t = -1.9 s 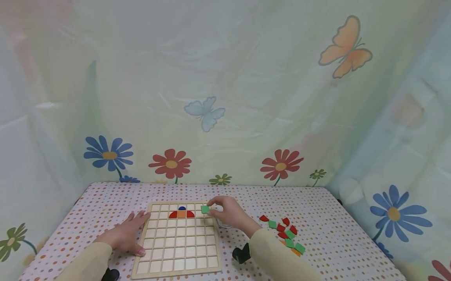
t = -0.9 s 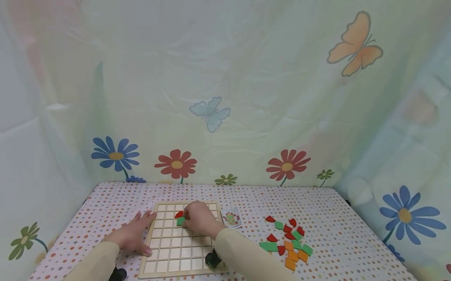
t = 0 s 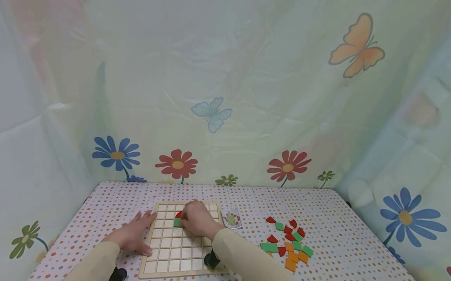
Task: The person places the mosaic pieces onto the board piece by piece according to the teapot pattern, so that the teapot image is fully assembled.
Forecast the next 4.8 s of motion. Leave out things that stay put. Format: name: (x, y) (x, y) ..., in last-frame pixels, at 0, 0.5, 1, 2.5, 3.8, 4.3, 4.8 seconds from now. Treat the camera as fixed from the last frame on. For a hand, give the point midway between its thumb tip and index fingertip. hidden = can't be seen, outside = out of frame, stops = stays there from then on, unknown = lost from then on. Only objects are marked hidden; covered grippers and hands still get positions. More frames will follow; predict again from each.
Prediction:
green square mosaic tile: (280, 226) (280, 226) (280, 226) (279, 226) (265, 218) (232, 216) (204, 219)
right hand: (190, 223) (190, 224) (193, 221) (289, 224) (277, 222) (245, 219) (216, 221)

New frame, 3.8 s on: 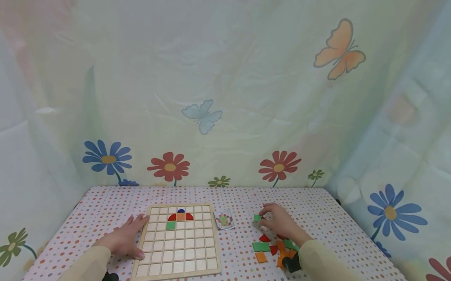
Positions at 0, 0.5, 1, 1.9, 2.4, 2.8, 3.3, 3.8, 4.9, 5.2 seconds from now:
green square mosaic tile: (257, 218) (225, 216) (197, 220) (180, 223) stops
right hand: (269, 221) (237, 219) (208, 223) (193, 226) (192, 225) (192, 224) (200, 220) (241, 216) (299, 235) (301, 236)

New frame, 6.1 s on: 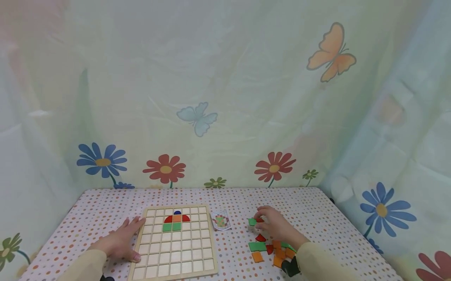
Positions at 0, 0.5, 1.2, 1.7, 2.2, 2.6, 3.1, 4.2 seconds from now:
green square mosaic tile: (252, 222) (216, 219) (191, 222) (187, 225) stops
right hand: (265, 224) (229, 220) (203, 223) (200, 226) (199, 226) (199, 225) (199, 225) (258, 216)

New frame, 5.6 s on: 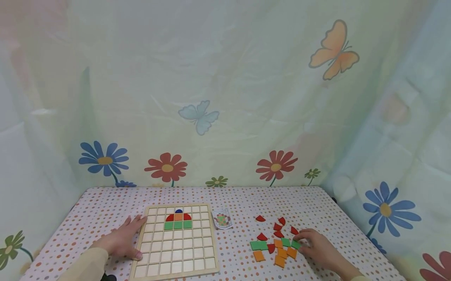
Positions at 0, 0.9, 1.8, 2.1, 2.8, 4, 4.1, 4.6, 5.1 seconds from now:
green square mosaic tile: (296, 245) (296, 244) (235, 228) (213, 227) (183, 231) (178, 234) stops
right hand: (306, 246) (307, 247) (247, 230) (224, 229) (196, 232) (190, 235) (190, 235) (190, 235) (200, 229)

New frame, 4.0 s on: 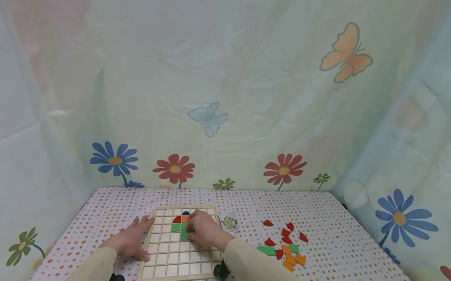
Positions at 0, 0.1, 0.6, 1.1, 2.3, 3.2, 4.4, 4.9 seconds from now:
right hand: (197, 237) (197, 237) (196, 237) (207, 232) (286, 237) (297, 250) (297, 250) (294, 245)

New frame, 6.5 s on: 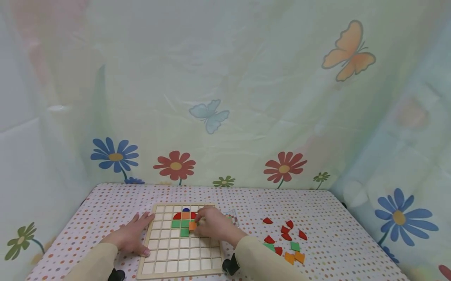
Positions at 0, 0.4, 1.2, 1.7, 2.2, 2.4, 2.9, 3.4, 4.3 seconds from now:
orange square mosaic tile: (192, 226) (178, 231) (174, 233) stops
right hand: (205, 228) (190, 233) (187, 234) (187, 235) (207, 223) (221, 221) (257, 223) (288, 233) (310, 260)

